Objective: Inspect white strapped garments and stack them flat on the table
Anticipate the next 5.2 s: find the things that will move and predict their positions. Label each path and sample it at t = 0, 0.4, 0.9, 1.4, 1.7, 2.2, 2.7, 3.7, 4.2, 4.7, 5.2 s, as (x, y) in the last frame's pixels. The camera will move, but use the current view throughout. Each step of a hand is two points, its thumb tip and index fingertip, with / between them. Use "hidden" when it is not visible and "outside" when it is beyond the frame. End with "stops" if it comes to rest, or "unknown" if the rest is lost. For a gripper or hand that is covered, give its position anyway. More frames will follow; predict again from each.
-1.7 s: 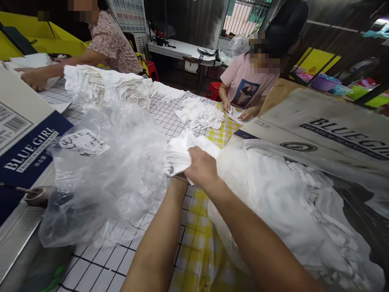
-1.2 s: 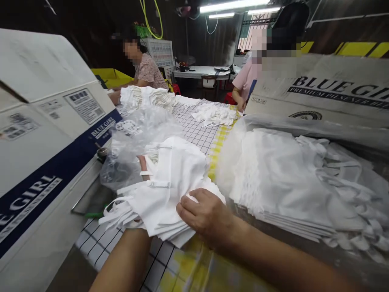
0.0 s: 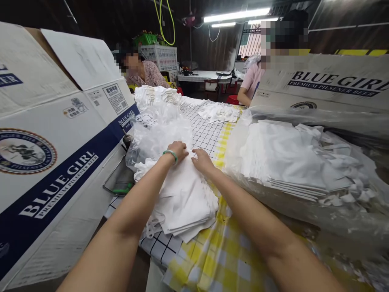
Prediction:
stack of white strapped garments: (182, 195) (182, 195) (182, 195) (182, 195) (182, 195) (182, 195) (182, 195) (179, 192) (179, 210) stops
white strapped camisole: (184, 185) (185, 177) (156, 277) hidden outside (280, 264) (282, 269) (281, 263) stops
white strapped camisole: hidden hidden hidden hidden hidden hidden hidden hidden (196, 188) (190, 187) (185, 194)
right hand: (194, 157)/(192, 151) (181, 152)/(181, 149) (237, 240)/(227, 219) unknown

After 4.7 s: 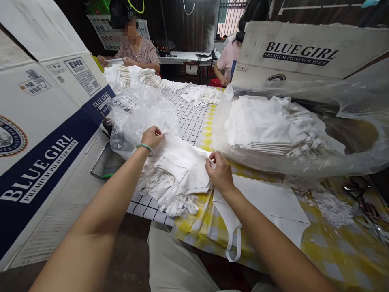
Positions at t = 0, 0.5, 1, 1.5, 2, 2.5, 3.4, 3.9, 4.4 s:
white strapped camisole: (181, 161) (177, 156) (308, 221) outside (264, 220) (278, 221) (259, 204) (265, 212) (265, 212)
left hand: (162, 137)/(162, 135) (140, 121)/(134, 120) (209, 147)/(205, 143) (287, 274)/(272, 248) (230, 190)/(225, 188) (243, 196)/(234, 192) (242, 195)/(234, 179) (157, 141)/(159, 138) (165, 141)/(164, 138)
right hand: (210, 161)/(209, 160) (225, 146)/(226, 141) outside unknown

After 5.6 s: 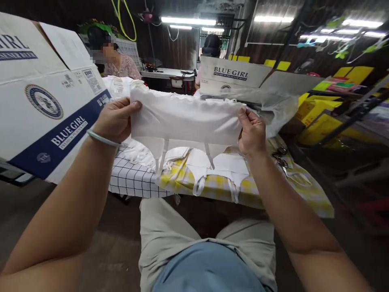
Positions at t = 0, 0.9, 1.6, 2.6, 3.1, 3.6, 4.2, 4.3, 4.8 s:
white strapped camisole: (187, 122) (215, 166) (219, 164) (218, 162) (211, 163) (214, 162) (212, 158) stops
left hand: (145, 104)/(146, 101) (197, 154)/(195, 153) (199, 152)/(201, 146) (219, 165)/(222, 160) (235, 168)/(236, 160) unknown
right hand: (240, 109)/(235, 110) (240, 160)/(241, 159) (246, 164)/(247, 160) (237, 190)/(240, 188) (237, 197)/(240, 200) (242, 200)/(243, 202) (202, 149)/(202, 151) (193, 142)/(195, 146) (184, 141)/(185, 143)

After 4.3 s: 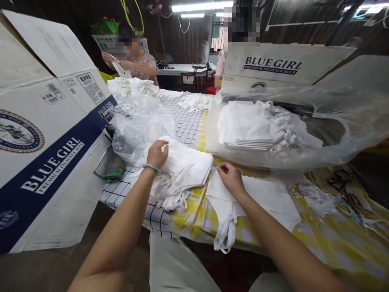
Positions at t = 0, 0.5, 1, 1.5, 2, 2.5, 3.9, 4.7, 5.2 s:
white strapped camisole: hidden (180, 162) (177, 158) (166, 146) (317, 291) (254, 206) (252, 197) stops
white strapped camisole: hidden hidden hidden hidden hidden hidden hidden (183, 162) (172, 159)
left hand: (169, 147)/(172, 145) (162, 141)/(162, 140) (158, 134)/(154, 135) (104, 108)/(105, 101) (216, 222)/(210, 202) (223, 179)/(220, 179) (178, 149)/(178, 146) (162, 141)/(160, 143) (123, 128)/(124, 126)
right hand: (218, 167)/(219, 171) (204, 164)/(205, 165) (202, 154)/(202, 155) (243, 135)/(236, 132) outside (294, 195)/(293, 195) (232, 177)/(229, 175) (203, 161)/(204, 161) (225, 151)/(221, 148)

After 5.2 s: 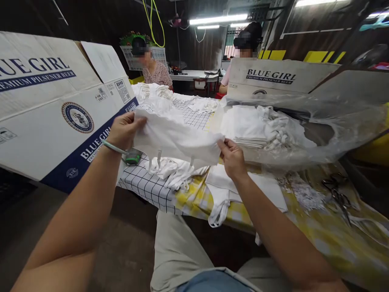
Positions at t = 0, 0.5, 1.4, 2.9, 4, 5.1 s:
white strapped camisole: (179, 140) (257, 203) (244, 185) (247, 190) (247, 190) hidden
white strapped camisole: hidden hidden hidden (188, 156) (168, 137) (239, 188)
left hand: (149, 119)/(148, 118) (212, 166)/(209, 161) (216, 165)/(216, 162) (170, 137)/(171, 137) (134, 112)/(132, 116) (219, 170)/(217, 167)
right hand: (219, 140)/(217, 139) (340, 194)/(327, 185) (279, 184)/(278, 179) (207, 155)/(207, 155) (203, 136)/(203, 134) (277, 185)/(279, 182)

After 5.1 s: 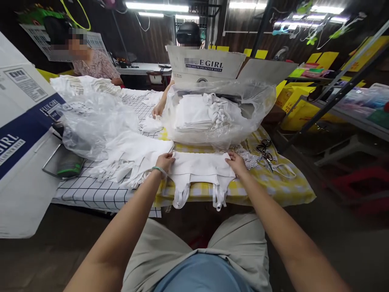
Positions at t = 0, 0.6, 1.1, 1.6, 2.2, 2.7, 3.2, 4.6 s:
white scallop-edged garment: hidden (146, 116) (153, 114) (150, 108) (138, 134) (201, 199) (232, 218) (191, 218)
left hand: (176, 157)/(174, 154) (172, 145)/(172, 139) (155, 115)/(151, 116) (149, 102)/(147, 103) (148, 112)/(152, 120) (204, 182)/(211, 190) (223, 199)/(221, 210) (183, 211)/(185, 221)
right hand: (224, 156)/(226, 154) (212, 165)/(213, 155) unknown

